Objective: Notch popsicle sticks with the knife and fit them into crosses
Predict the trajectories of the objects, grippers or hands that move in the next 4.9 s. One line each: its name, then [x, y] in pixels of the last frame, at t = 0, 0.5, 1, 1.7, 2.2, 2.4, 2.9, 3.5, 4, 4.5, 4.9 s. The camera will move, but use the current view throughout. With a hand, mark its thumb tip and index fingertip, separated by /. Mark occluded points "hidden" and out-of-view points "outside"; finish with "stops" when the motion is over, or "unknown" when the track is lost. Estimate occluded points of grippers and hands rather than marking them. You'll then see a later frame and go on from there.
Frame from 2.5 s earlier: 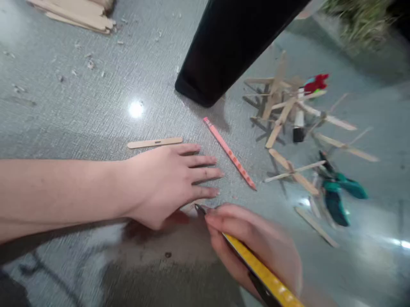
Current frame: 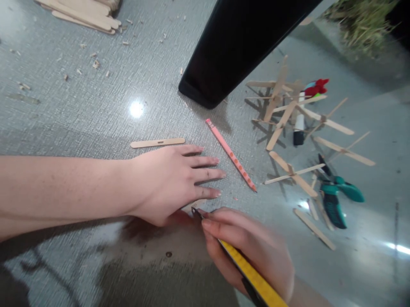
yellow and black utility knife: [242, 266] [244, 268] [244, 265] [243, 269] [253, 268] [253, 267] [252, 266] [250, 265] [247, 266] [245, 267] [243, 268]
right hand: [211, 229]/[200, 230] [214, 229]/[205, 236] [215, 228]/[206, 228] [213, 229]/[203, 233] [216, 228]/[210, 228] stops

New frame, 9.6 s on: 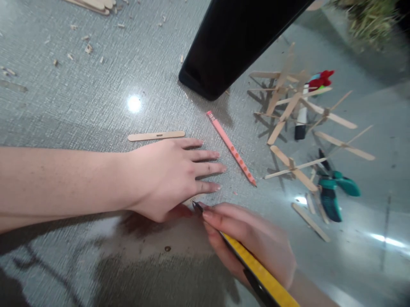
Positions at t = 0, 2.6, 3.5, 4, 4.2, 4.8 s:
left hand: [180, 208]/[215, 189] [183, 208]/[214, 189] [187, 208]/[214, 188] [185, 208]/[214, 187] [187, 208]/[215, 187] [188, 212]/[214, 187]

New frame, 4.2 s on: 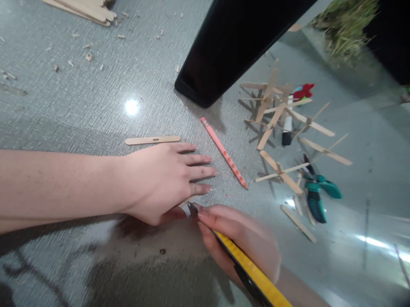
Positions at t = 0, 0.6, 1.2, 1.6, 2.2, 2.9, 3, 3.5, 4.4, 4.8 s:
yellow and black utility knife: [240, 258] [244, 260] [237, 263] [238, 263] [242, 259] [239, 258] [239, 258] [232, 262] [239, 259] [233, 261]

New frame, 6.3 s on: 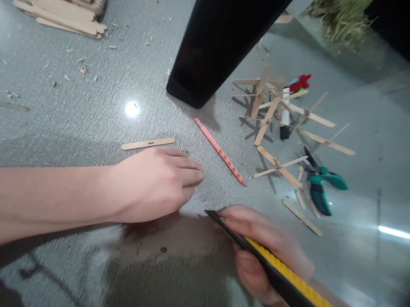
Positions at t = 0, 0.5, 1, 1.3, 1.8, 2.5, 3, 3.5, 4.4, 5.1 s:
yellow and black utility knife: [264, 261] [301, 298] [271, 273] [260, 280] [213, 245] [206, 245] [200, 240] [196, 230] [197, 231] [200, 233]
left hand: [185, 196]/[193, 197] [165, 214]/[164, 220] [163, 219]/[175, 205] [163, 223]/[175, 206] [167, 225]/[176, 204] [165, 229]/[178, 207] [166, 228]/[177, 208] [168, 224]/[178, 207] [171, 225]/[177, 211] [168, 233]/[174, 214]
right hand: [237, 248]/[226, 222] [229, 234]/[233, 233] [246, 237]/[220, 209] [265, 285]/[260, 214] [211, 260]/[205, 216] [211, 259]/[198, 217] [211, 268]/[201, 221] [209, 265]/[200, 219] [207, 258]/[204, 220] [211, 257]/[206, 219]

